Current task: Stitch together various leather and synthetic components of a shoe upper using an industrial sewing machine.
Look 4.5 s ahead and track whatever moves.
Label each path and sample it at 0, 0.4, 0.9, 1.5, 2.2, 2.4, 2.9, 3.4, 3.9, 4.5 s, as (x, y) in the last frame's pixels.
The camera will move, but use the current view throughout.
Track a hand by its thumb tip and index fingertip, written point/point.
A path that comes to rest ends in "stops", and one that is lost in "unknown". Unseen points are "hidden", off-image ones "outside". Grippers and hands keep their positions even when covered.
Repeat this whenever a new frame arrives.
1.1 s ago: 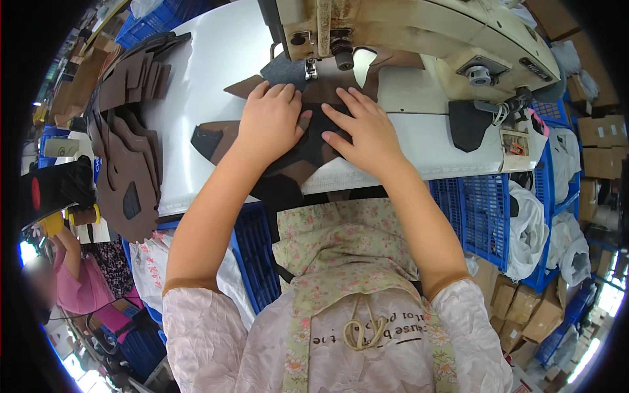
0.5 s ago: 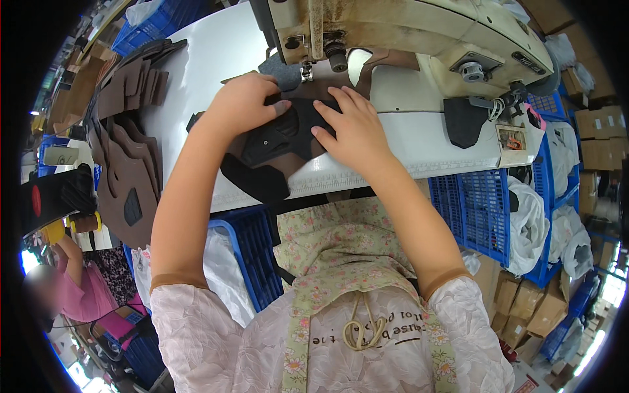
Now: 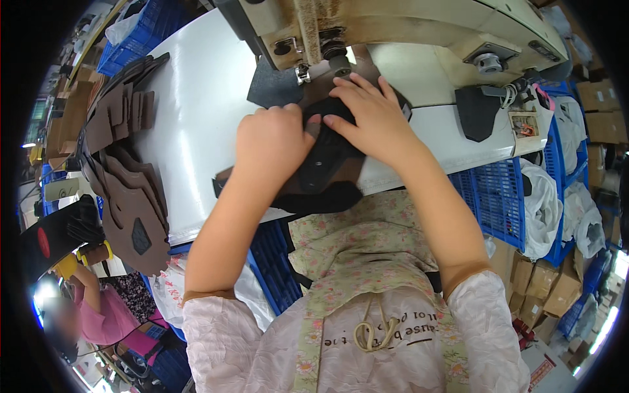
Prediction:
brown and black leather shoe upper: (322, 128) (326, 128) (335, 118) (334, 118) (333, 119) (334, 118) (333, 115) (329, 111) (332, 108) (336, 94)
left hand: (315, 119)/(287, 125) (302, 94)/(279, 107) (288, 99)/(288, 83) (293, 97)/(290, 75) (294, 94)/(284, 78) (291, 93)/(285, 74) (290, 88)/(287, 70) (290, 81)/(285, 66) (289, 75)/(285, 60) (287, 85)/(271, 70)
right hand: (329, 120)/(336, 91) (342, 111)/(338, 85) (281, 154)/(294, 127) (295, 149)/(303, 145) (293, 149)/(300, 145) (292, 150)/(298, 144) (291, 145)/(294, 133) (290, 135)/(286, 118) (289, 126)/(285, 113) (313, 119)/(305, 116)

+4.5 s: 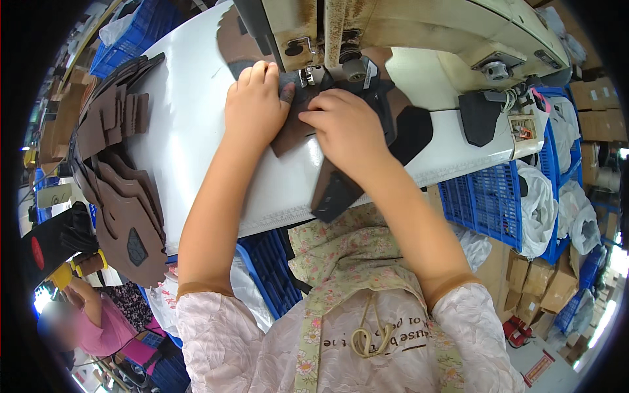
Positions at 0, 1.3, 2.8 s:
left hand: (288, 87)/(271, 72) (291, 89)/(279, 76) (288, 77)/(281, 59)

